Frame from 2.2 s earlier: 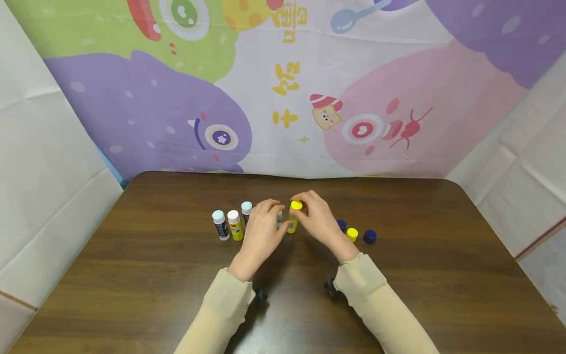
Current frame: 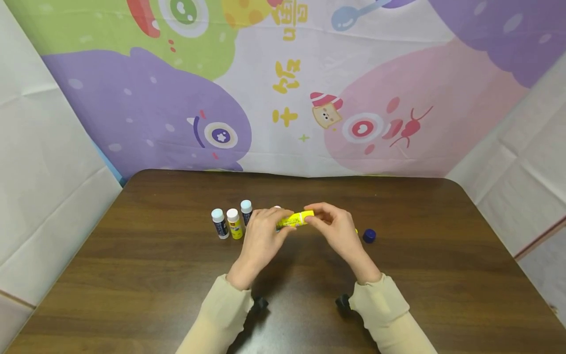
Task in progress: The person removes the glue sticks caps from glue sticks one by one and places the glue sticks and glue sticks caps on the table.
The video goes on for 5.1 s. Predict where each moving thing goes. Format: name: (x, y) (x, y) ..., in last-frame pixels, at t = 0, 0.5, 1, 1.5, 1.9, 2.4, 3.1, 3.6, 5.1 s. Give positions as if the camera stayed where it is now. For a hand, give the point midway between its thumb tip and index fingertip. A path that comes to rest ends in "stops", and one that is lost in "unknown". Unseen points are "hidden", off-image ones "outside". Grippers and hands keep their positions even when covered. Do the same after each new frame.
yellow glue stick: (291, 221) (290, 224) (268, 212) (249, 208) (253, 220) (256, 231) (252, 234) (249, 233) hidden
yellow glue stick cap: (309, 215) (308, 219) (336, 211) (353, 208) (357, 213) (372, 228) (369, 244) stops
left hand: (291, 219) (290, 223) (267, 212) (251, 207) (252, 218) (254, 230) (246, 231) (244, 230) (266, 209)
right hand: (302, 212) (302, 216) (329, 206) (342, 204) (347, 208) (361, 223) (363, 243) (361, 242) (280, 210)

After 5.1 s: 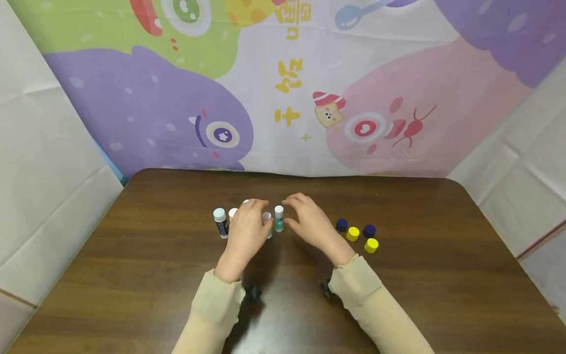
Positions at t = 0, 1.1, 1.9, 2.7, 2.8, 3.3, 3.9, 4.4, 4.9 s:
teal glue stick: (279, 222) (283, 212) (284, 210) (283, 213) (279, 213) (238, 210) (228, 229) (231, 235) (232, 235)
white glue stick cap: (279, 209) (289, 205) (299, 204) (307, 207) (310, 206) (321, 219) (311, 222) stops
left hand: (268, 209) (278, 208) (282, 209) (279, 214) (274, 213) (238, 212) (227, 229) (228, 233) (225, 238)
right hand: (281, 210) (285, 204) (296, 202) (304, 203) (308, 203) (316, 214) (306, 219) (303, 221) (315, 214)

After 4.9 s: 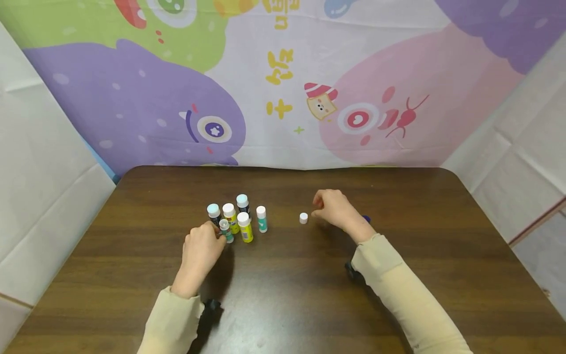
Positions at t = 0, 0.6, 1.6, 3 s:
white glue stick cap: (261, 210) (261, 210) (273, 214) (310, 212)
left hand: (220, 234) (218, 221) (242, 216) (270, 219)
right hand: (309, 208) (304, 204) (268, 214) (306, 211)

